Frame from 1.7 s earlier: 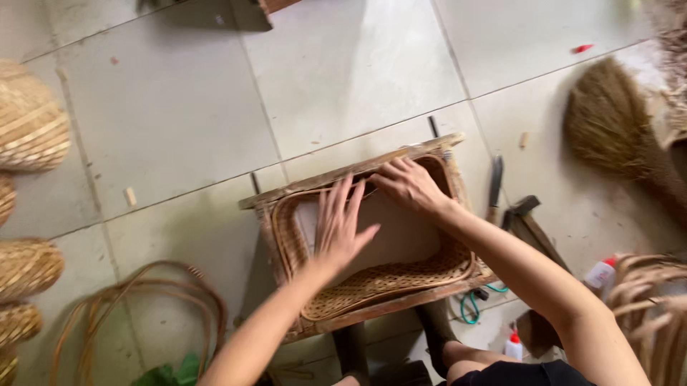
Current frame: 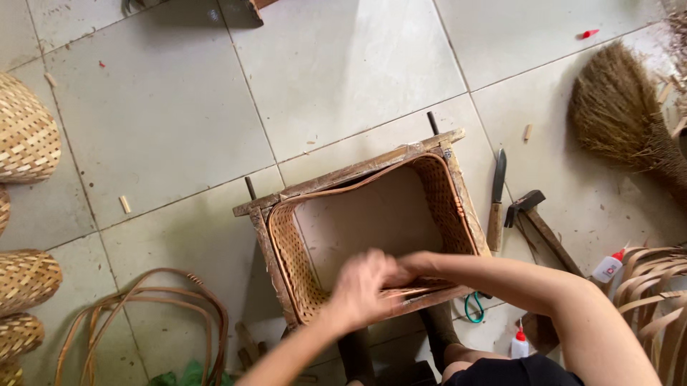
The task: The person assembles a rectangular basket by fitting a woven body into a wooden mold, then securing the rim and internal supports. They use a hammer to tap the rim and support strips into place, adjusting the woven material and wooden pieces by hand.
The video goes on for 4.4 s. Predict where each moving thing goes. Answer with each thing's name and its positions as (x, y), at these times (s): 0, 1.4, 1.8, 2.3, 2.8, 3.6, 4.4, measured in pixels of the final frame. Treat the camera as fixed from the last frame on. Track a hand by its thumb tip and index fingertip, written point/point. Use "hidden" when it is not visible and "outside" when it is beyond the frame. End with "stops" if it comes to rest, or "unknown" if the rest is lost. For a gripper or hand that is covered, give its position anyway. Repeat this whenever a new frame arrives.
woven bamboo basket body: (372, 236) (366, 241) (365, 239) (354, 216) (357, 211) stops
left hand: (394, 285)/(386, 263) (379, 300)/(376, 287) (375, 312)/(376, 289) (367, 290)/(365, 268) (373, 290)/(376, 262) (308, 308)/(302, 278) (327, 321)/(318, 272)
right hand: (367, 281)/(362, 277) (399, 312)/(389, 295) (399, 311)/(392, 291) (387, 285)/(388, 263) (461, 258)/(436, 234) (457, 250)/(444, 232) (448, 270)/(427, 235)

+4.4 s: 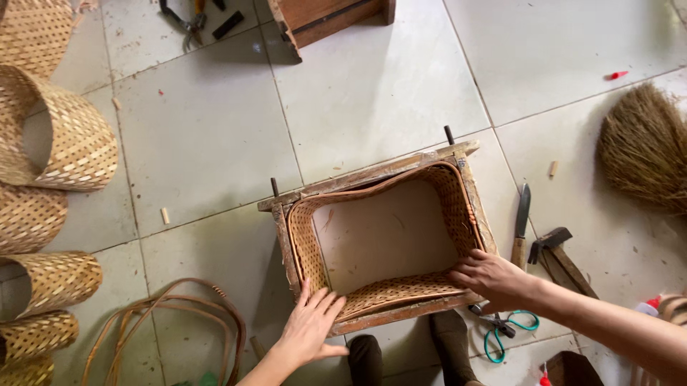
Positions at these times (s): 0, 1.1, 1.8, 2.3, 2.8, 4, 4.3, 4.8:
pale rectangular bamboo hoop: hidden hidden (563, 146) (548, 158) (618, 140) (396, 228) (396, 232) (388, 239)
left hand: (344, 349)/(338, 298) (397, 310)/(395, 301) (389, 311)/(388, 303) (388, 312)/(386, 302) (400, 295)/(397, 272) (434, 283)/(438, 275) (429, 284)/(435, 281) (418, 283)/(420, 277)
right hand: (471, 307)/(449, 269) (426, 315)/(410, 299) (528, 203)/(525, 191) (490, 219)/(500, 219) (530, 235)/(534, 235) (426, 176)/(421, 169) (405, 182)/(406, 177) (425, 172)/(439, 167)

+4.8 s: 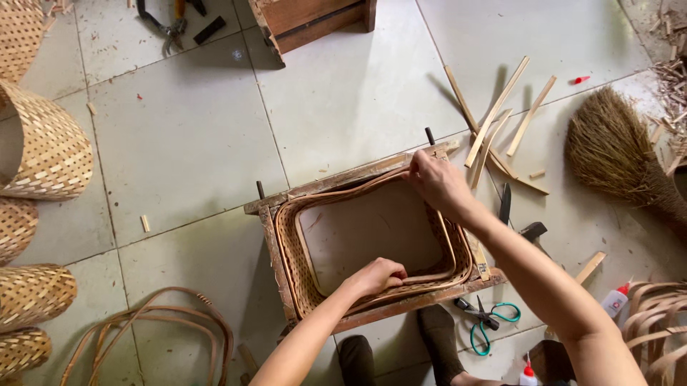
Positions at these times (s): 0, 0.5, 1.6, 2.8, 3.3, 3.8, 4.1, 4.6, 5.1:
wooden-handled knife: (503, 220) (503, 220) (503, 220) (503, 220) (503, 220) (503, 220) (503, 220) (512, 236) (526, 333)
left hand: (404, 281)/(406, 276) (366, 231)/(371, 216) (358, 201)/(361, 200) (323, 290)/(320, 286) (333, 286)/(337, 287) (390, 308)/(398, 292) (388, 311)/(396, 298) (394, 328)/(395, 294) (400, 305)/(399, 297)
right hand: (408, 172)/(421, 168) (437, 184)/(421, 168) (433, 227)/(421, 201) (384, 276)/(379, 274) (382, 279)/(378, 277) (462, 236)/(451, 226) (516, 264)/(510, 254) (496, 219)/(513, 208) (490, 289)/(494, 283)

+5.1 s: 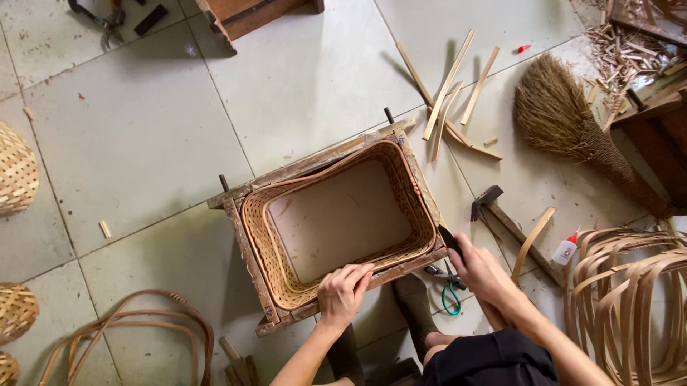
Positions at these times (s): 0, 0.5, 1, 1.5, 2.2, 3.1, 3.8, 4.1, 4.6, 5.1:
wooden-handled knife: (472, 274) (472, 276) (485, 278) (508, 246) (510, 252) (503, 257) (483, 253) (458, 245) stops
left hand: (369, 274)/(369, 267) (371, 272)/(369, 268) (370, 272)/(368, 267) (370, 272)/(367, 267) (369, 272)/(368, 267) (378, 288)/(366, 266) (363, 289)/(354, 261) (361, 292)/(354, 271) (355, 300)/(348, 281) (353, 299)/(346, 277)
right hand: (450, 249)/(454, 243) (447, 248)/(452, 252) (453, 250)/(443, 245) (439, 261)/(427, 239) (443, 262)/(426, 239) (441, 265)/(424, 241) (472, 209)/(466, 209) (440, 203)/(441, 205) (557, 274)/(558, 264) (677, 336)/(682, 336)

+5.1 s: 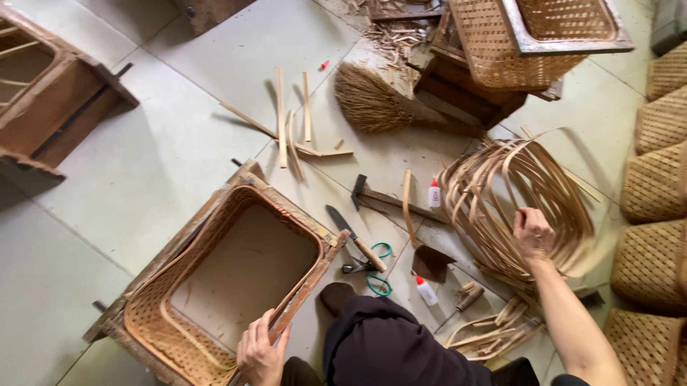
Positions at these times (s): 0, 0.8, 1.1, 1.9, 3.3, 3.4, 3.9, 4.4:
large thin bamboo rim hoop: (542, 198) (235, 237) (228, 239) (229, 244) (235, 262) (236, 261) (238, 261) (252, 277)
left hand: (288, 326)/(270, 311) (224, 347)/(218, 338) (226, 354)/(220, 352) (254, 355)/(228, 358) (255, 361)/(230, 364) (254, 362)/(230, 364) (257, 362)/(231, 365) (281, 368)/(256, 378)
right hand: (512, 205)/(515, 203) (273, 311)/(250, 318) (265, 316)/(248, 322) (259, 304)/(250, 310) (284, 194)/(289, 196) (287, 197)/(291, 193) (336, 249)/(315, 242) (308, 259)/(287, 249)

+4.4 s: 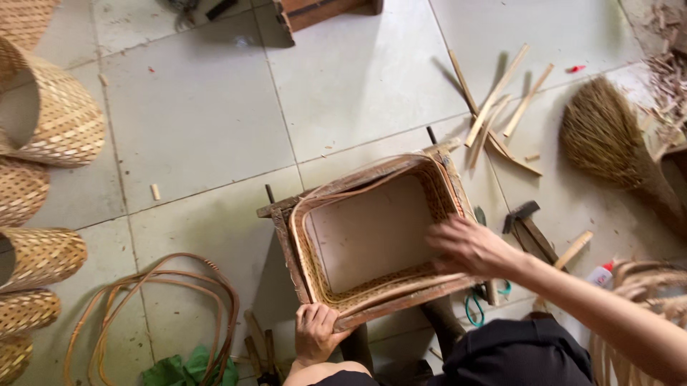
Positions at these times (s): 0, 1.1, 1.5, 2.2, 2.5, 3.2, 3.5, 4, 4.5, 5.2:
left hand: (355, 324)/(334, 315) (298, 253)/(279, 256) (302, 252)/(279, 257) (371, 211)/(370, 193) (370, 209)/(372, 194) (371, 212)/(372, 196) (372, 210)/(372, 194) (376, 206)/(375, 195) (373, 210)/(375, 210) (373, 208)/(374, 206)
right hand: (441, 259)/(427, 236) (378, 209)/(371, 202) (374, 208)/(366, 202) (453, 195)/(458, 186) (459, 164)/(430, 156) (518, 204)/(521, 205) (452, 220)/(466, 209) (458, 203)/(460, 200) (455, 201)/(455, 201) (443, 196)/(447, 184)

